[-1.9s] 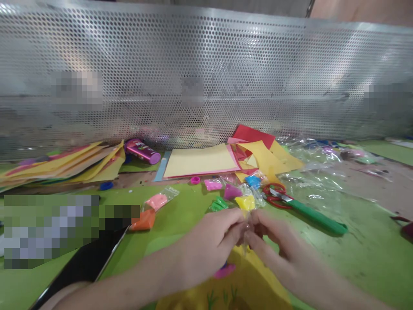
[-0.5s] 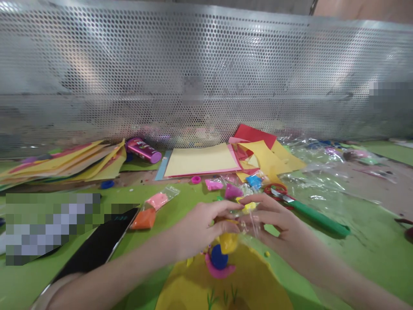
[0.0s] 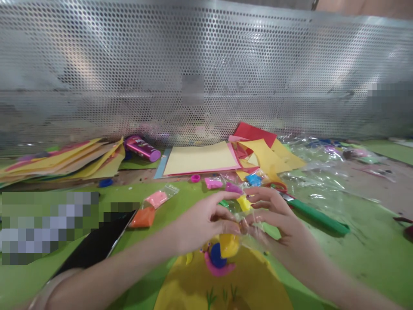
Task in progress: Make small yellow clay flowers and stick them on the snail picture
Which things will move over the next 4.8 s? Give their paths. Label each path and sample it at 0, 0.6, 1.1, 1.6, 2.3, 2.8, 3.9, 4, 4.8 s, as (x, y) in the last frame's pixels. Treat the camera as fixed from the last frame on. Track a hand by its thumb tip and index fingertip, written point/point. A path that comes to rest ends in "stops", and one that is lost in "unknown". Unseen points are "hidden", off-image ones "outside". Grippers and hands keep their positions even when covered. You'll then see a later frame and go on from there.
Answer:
small zip bag of golden yellow clay: (234, 239) (221, 231) (221, 242) (227, 238) (230, 235) (236, 235) (194, 208) stops
left hand: (242, 228)/(242, 197) (223, 219)/(227, 211) (228, 210)/(227, 220) (233, 218)/(232, 229) (233, 211)/(231, 220) (233, 215)/(234, 222) (224, 207)/(228, 203) (243, 225)/(248, 221) (254, 217)/(253, 216)
right hand: (250, 224)/(242, 230) (249, 211)/(243, 213) (246, 228)/(239, 235) (247, 227)/(239, 235) (252, 214)/(245, 224) (251, 219)/(253, 229) (274, 218)/(271, 220) (278, 214)/(267, 216) (274, 216)/(267, 221)

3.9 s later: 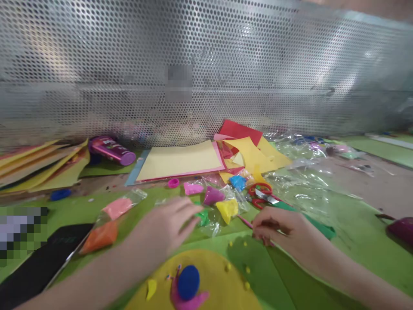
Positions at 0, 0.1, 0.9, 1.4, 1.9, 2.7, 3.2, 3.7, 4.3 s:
small yellow clay flower: hidden hidden hidden (259, 229) hidden hidden (255, 240) (257, 239) hidden
left hand: (198, 218)/(205, 211) (220, 238)/(228, 231) (233, 228)/(232, 226) (230, 228)/(235, 226) (232, 232)/(234, 230) stops
right hand: (256, 227)/(253, 230) (260, 222)/(248, 225) (257, 224)/(249, 230) (255, 231)/(257, 235) (255, 231)/(254, 237) (258, 232)/(249, 241) (257, 236)/(248, 243) (259, 235)/(252, 244) (252, 239)/(241, 236)

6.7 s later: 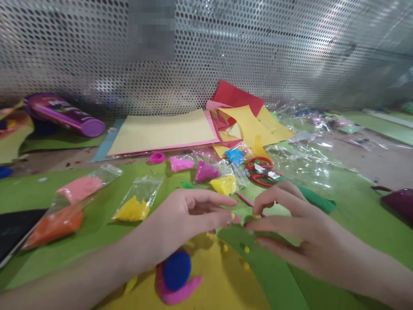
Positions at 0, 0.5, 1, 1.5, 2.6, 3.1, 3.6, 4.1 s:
small yellow clay flower: (233, 215) (232, 210) (243, 221) (242, 223) (240, 225) (238, 215) (232, 206) (250, 224)
tiny yellow clay ball: (247, 250) hidden hidden hidden hidden (258, 219) (258, 227) (259, 241)
left hand: (238, 216)/(238, 205) (236, 211)/(236, 204) (245, 219)/(242, 208) (239, 205)/(244, 201) (245, 213)/(247, 209) (242, 211)/(240, 220) (235, 200)/(234, 210) (252, 215)/(250, 228)
right hand: (257, 231)/(248, 230) (258, 220)/(249, 223) (254, 221)/(246, 223) (254, 218)/(244, 221) (252, 221)/(242, 224) (265, 215)/(250, 208) (263, 216)/(258, 220) (286, 255)/(267, 250)

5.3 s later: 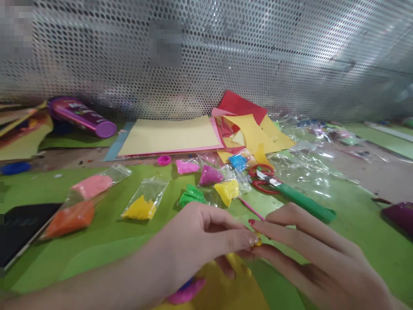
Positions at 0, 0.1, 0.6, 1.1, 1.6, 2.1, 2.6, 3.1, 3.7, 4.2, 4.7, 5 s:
small yellow clay flower: (257, 240) (257, 240) (255, 240) (246, 225) (243, 216) (254, 234) (256, 235) (259, 243) (236, 211) (238, 217) (253, 234) (254, 235)
tiny yellow clay ball: (251, 274) (251, 274) (251, 274) (251, 274) (260, 238) hidden hidden hidden hidden hidden hidden hidden
tiny yellow clay ball: (229, 253) (229, 253) (229, 253) (229, 253) (229, 253) (229, 253) (229, 253) (229, 253) (229, 253) (251, 227) hidden hidden
left hand: (257, 238)/(262, 251) (259, 239)/(262, 249) (265, 251)/(258, 249) (254, 228)/(250, 232) (249, 218)/(248, 225) (255, 239)/(255, 239) (258, 239)/(259, 244) (261, 238)/(259, 250) (241, 205)/(238, 203) (243, 209)/(238, 209) (255, 224)/(245, 222) (257, 221)/(251, 219)
right hand: (262, 242)/(252, 228) (263, 242)/(253, 231) (264, 245)/(252, 234) (256, 251)/(255, 237) (268, 236)/(261, 241) (268, 236)/(260, 236) (271, 241)/(262, 232) (267, 241)/(259, 240) (246, 244)/(236, 241) (261, 229)/(253, 228) (261, 234)/(256, 232) (259, 233)/(253, 229)

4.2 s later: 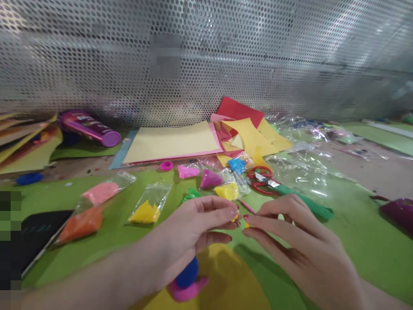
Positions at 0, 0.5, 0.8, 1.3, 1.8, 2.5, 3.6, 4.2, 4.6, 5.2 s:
small yellow clay flower: (236, 217) (249, 232) (250, 233) (248, 226) (251, 231) (253, 234) (249, 231) (261, 238) (261, 236) (258, 240)
left hand: (240, 209)/(236, 210) (251, 222)/(242, 222) (252, 220)/(248, 218) (249, 219)/(245, 222) (250, 226)/(245, 224) (256, 232)/(251, 240) (259, 234)/(255, 241) (264, 230)/(265, 240) (264, 233)/(271, 261) (263, 230)/(260, 246)
right hand: (257, 227)/(249, 226) (256, 231)/(251, 229) (254, 231)/(248, 227) (258, 228)/(254, 226) (255, 233)/(247, 224) (256, 240)/(249, 225) (255, 237)/(247, 228) (259, 241)/(254, 239) (257, 251)/(252, 231) (258, 246)/(251, 233)

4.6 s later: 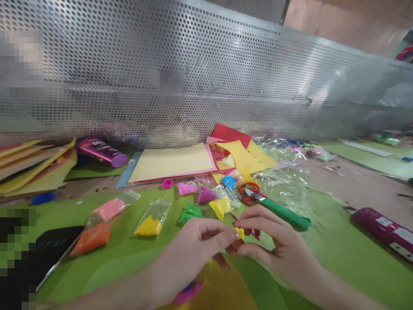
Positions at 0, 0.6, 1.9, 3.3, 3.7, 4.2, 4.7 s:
small yellow clay flower: (239, 233) (238, 238) hidden hidden (166, 307) hidden hidden
left hand: (241, 230)/(247, 251) (241, 229)/(241, 243) (134, 287)/(149, 285) (139, 304)/outside outside outside outside
right hand: (237, 245)/(234, 231) (239, 243)/(233, 232) outside/(157, 306) (179, 306)/outside (197, 267)/(176, 264) (196, 251)/(171, 249) (196, 248)/(179, 252)

